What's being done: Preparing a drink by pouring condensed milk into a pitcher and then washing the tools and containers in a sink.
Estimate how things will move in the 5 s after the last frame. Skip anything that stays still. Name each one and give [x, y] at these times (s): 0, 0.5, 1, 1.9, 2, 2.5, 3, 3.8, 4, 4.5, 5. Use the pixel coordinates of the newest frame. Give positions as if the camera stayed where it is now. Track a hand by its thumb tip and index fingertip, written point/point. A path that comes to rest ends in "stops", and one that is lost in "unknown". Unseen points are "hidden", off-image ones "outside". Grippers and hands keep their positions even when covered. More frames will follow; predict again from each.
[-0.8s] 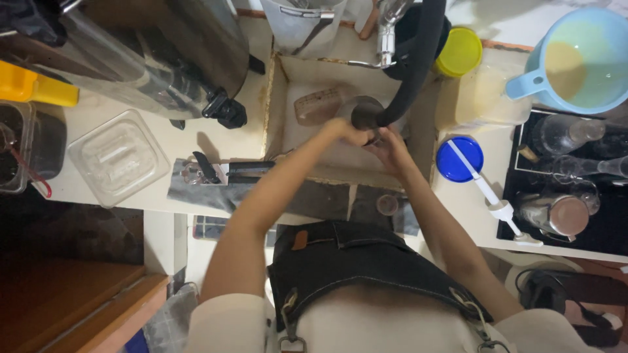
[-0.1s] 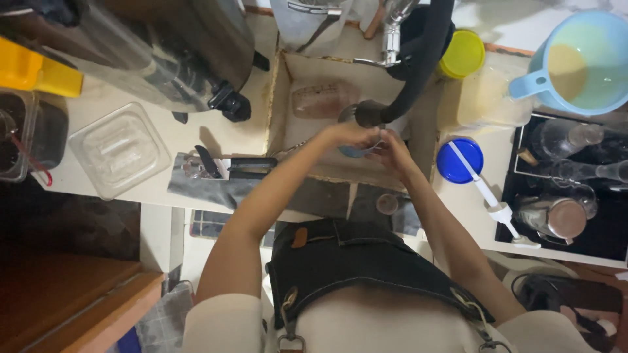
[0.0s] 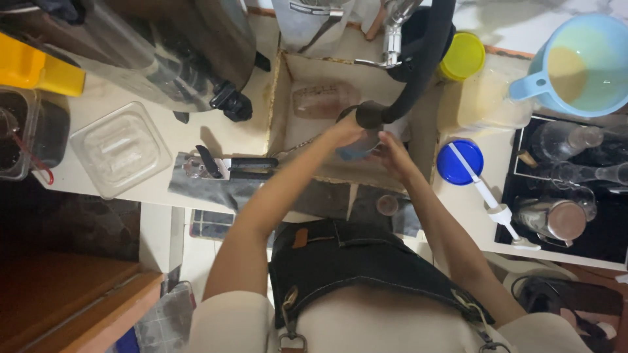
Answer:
open tin can with blue label: [359, 134] [361, 137] [366, 133] [400, 121] [394, 121] [357, 123] [369, 115] [363, 128] [355, 128] [348, 130] [324, 136]
left hand: [378, 126]/[381, 126] [372, 127]/[369, 115] [360, 122]/[354, 113] [355, 105]/[359, 99] [355, 104]/[358, 98] [327, 107]/[334, 91] [344, 140]/[349, 127] [352, 115]/[360, 106] [350, 98]/[354, 95] [331, 160]/[317, 105] [311, 127]/[301, 112]
right hand: [383, 133]/[373, 131] [383, 138]/[376, 136] [387, 140]/[381, 132] [388, 153]/[409, 124] [380, 151]/[412, 115] [388, 125]/[373, 118] [379, 133]/[400, 106] [385, 130]/[390, 118] [382, 129]/[376, 124] [384, 126]/[356, 128] [357, 132]/[350, 128]

